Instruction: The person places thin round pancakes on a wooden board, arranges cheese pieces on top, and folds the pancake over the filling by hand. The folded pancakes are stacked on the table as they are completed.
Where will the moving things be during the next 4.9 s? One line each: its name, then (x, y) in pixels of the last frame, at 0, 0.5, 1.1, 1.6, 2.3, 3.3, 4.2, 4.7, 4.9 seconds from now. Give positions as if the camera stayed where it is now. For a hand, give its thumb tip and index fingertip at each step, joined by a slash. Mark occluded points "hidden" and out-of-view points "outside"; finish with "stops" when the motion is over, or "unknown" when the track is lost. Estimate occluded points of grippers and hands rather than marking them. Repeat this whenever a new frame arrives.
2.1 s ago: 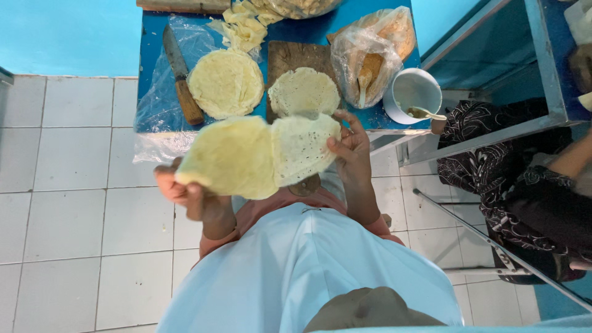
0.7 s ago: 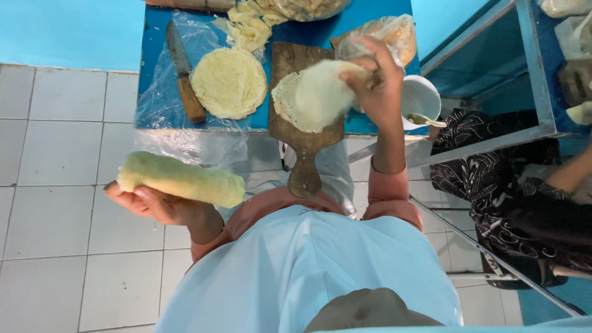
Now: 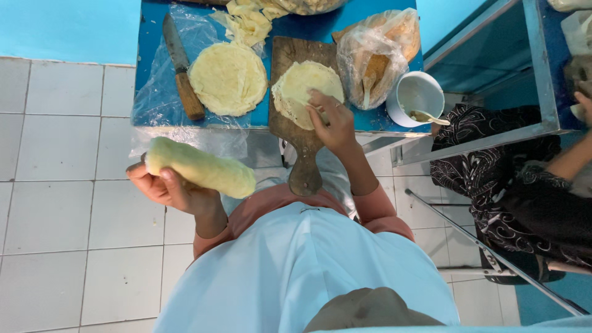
thin bunch of yellow pancakes: (202, 167) (219, 158) (303, 138) (308, 136) (307, 142) (305, 148) (311, 155) (314, 150) (319, 152)
left hand: (161, 173)/(158, 168) (191, 147)/(185, 147) (294, 131)/(299, 116) (307, 144)/(295, 123) (312, 146)/(305, 140) (304, 150)/(306, 138) (308, 151)/(301, 150) (297, 145)/(295, 148) (301, 157)/(296, 156)
right hand: (308, 109)/(309, 94) (303, 131)/(305, 113) (311, 143)/(331, 121) (311, 157)/(338, 123) (317, 151)/(331, 117) (317, 150)/(335, 119) (316, 155)/(333, 131) (325, 150)/(345, 118) (319, 153)/(345, 113)

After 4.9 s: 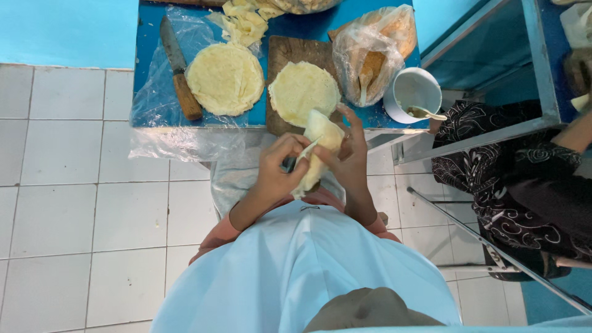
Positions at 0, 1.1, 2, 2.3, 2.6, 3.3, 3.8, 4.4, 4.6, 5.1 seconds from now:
thin round pancake: hidden hidden (240, 134) (213, 141) (213, 147) (319, 120) (307, 93) (306, 89) stops
thin bunch of yellow pancakes: (317, 150) (307, 153) (334, 127) (330, 109) (214, 79) (214, 79) (214, 79) (212, 75) (212, 75) (227, 66)
left hand: (300, 156)/(295, 155) (289, 136)/(279, 145) (209, 119)/(217, 120) (199, 121)/(204, 117) (210, 131)/(212, 123) (294, 107)/(288, 93) (283, 85)/(278, 60) (244, 100)/(238, 89) (241, 92)/(235, 85) (235, 78)/(230, 72)
right hand: (318, 151)/(343, 111) (324, 146)/(342, 112) (359, 128)/(384, 107) (331, 96)/(347, 68) (271, 64)/(281, 22) (331, 105)/(345, 71) (323, 81)/(336, 49) (335, 99)/(350, 78) (333, 101)/(343, 83) (322, 111)/(331, 89)

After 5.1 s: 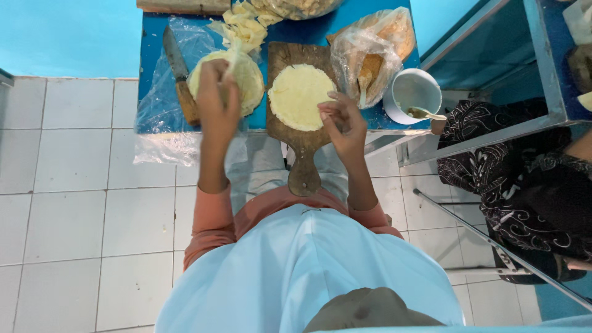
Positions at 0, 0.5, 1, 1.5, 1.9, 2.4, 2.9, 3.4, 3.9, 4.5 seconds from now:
thin bunch of yellow pancakes: (228, 72) (307, 120) (304, 129) (305, 129) (304, 139) (303, 148) (302, 146) (300, 153) (301, 143) (306, 135)
left hand: (236, 84)/(231, 78) (324, 150)/(315, 136) (298, 134)/(293, 135) (295, 141)/(292, 142) (297, 143)/(287, 132) (296, 139)/(286, 138) (303, 144)/(290, 128) (295, 137)/(286, 137) (286, 128)/(274, 140) (268, 129)/(265, 132)
right hand: (323, 114)/(331, 92) (334, 125)/(355, 96) (323, 132)/(342, 102) (317, 131)/(341, 97) (319, 139)/(343, 112) (313, 151)/(333, 107) (313, 142)/(335, 108) (322, 139)/(341, 111) (327, 133)/(350, 106) (332, 133)/(354, 110)

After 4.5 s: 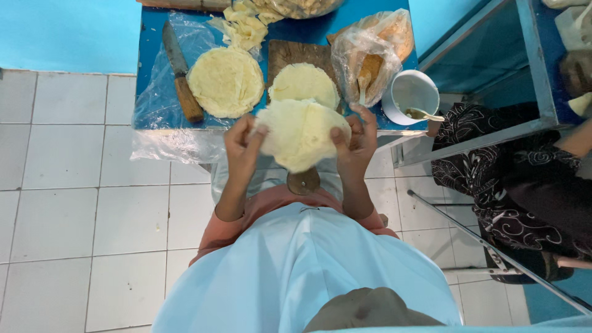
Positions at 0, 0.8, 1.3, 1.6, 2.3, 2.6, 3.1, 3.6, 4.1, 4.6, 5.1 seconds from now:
thin round pancake: hidden (240, 122) (314, 172) (314, 150) (307, 98) (306, 97) (303, 88) stops
thin bunch of yellow pancakes: (305, 133) (360, 127) (352, 160) (348, 170) (347, 115) (345, 115) (359, 93) (306, 109) (311, 124) (303, 118) (303, 135)
left hand: (266, 127)/(264, 130) (225, 110)/(220, 110) (318, 154)/(320, 146) (322, 139)/(322, 132) (294, 78)/(295, 66) (286, 78)/(287, 61) (323, 107)/(317, 93) (314, 125)/(302, 111) (300, 123)/(302, 120) (299, 124)/(296, 123) (310, 132)/(294, 132)
right hand: (331, 132)/(352, 110) (379, 122)/(399, 109) (338, 162)/(354, 97) (342, 188)/(342, 99) (323, 88)/(329, 47) (323, 85)/(330, 47) (371, 85)/(400, 39) (312, 136)/(348, 84) (301, 141)/(331, 100) (311, 130)/(323, 115) (316, 130)/(335, 111)

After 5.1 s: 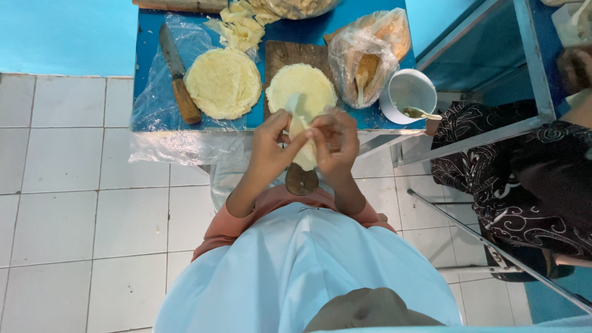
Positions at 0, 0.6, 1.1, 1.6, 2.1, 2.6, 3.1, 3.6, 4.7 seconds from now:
thin bunch of yellow pancakes: (302, 135) (305, 138) (299, 142) (295, 145) (294, 138) (300, 133) (296, 127) (290, 135) (299, 140)
left hand: (308, 133)/(293, 133) (299, 136)/(295, 137) (298, 135)/(288, 127) (291, 135)/(291, 133) (294, 137)/(284, 128) (296, 138)/(293, 132) (294, 137)/(278, 119) (282, 124)/(272, 128) (298, 128)/(288, 122)
right hand: (315, 131)/(333, 111) (312, 130)/(339, 97) (304, 136)/(312, 126) (300, 141)/(323, 102) (309, 134)/(323, 116) (308, 147)/(332, 100) (320, 126)/(336, 107) (314, 134)/(331, 94) (313, 131)/(329, 95)

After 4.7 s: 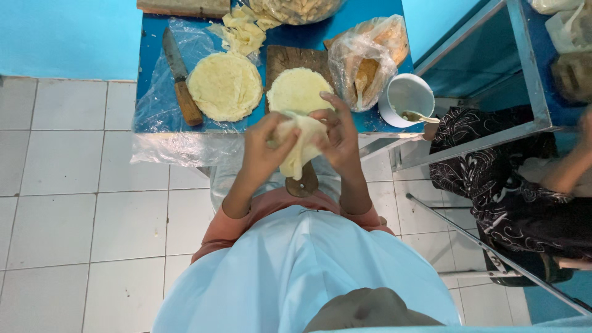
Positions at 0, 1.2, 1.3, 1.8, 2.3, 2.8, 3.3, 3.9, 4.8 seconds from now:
thin round pancake: hidden (322, 162) (322, 146) (299, 89) (300, 86) (300, 86) hidden hidden hidden
thin bunch of yellow pancakes: (299, 142) (275, 167) (270, 158) (299, 109) (303, 102) (294, 136) (304, 101) (307, 93) (307, 93)
thick stack of round pancakes: (225, 87) (225, 87) (225, 87) (225, 87) (225, 87) (225, 87) (225, 87) (225, 87) (217, 62)
left hand: (298, 131)/(288, 125) (312, 148)/(310, 135) (306, 134)/(301, 127) (292, 109)/(285, 109) (289, 120)/(288, 106) (290, 126)/(295, 106) (288, 76)/(289, 54) (266, 87)/(262, 66) (202, 60)/(206, 63)
right hand: (313, 134)/(328, 99) (332, 137)/(336, 99) (334, 129)/(333, 91) (322, 114)/(319, 108) (330, 127)/(320, 113) (312, 128)/(324, 89) (313, 83)/(321, 42) (319, 91)/(329, 60) (304, 110)/(311, 82)

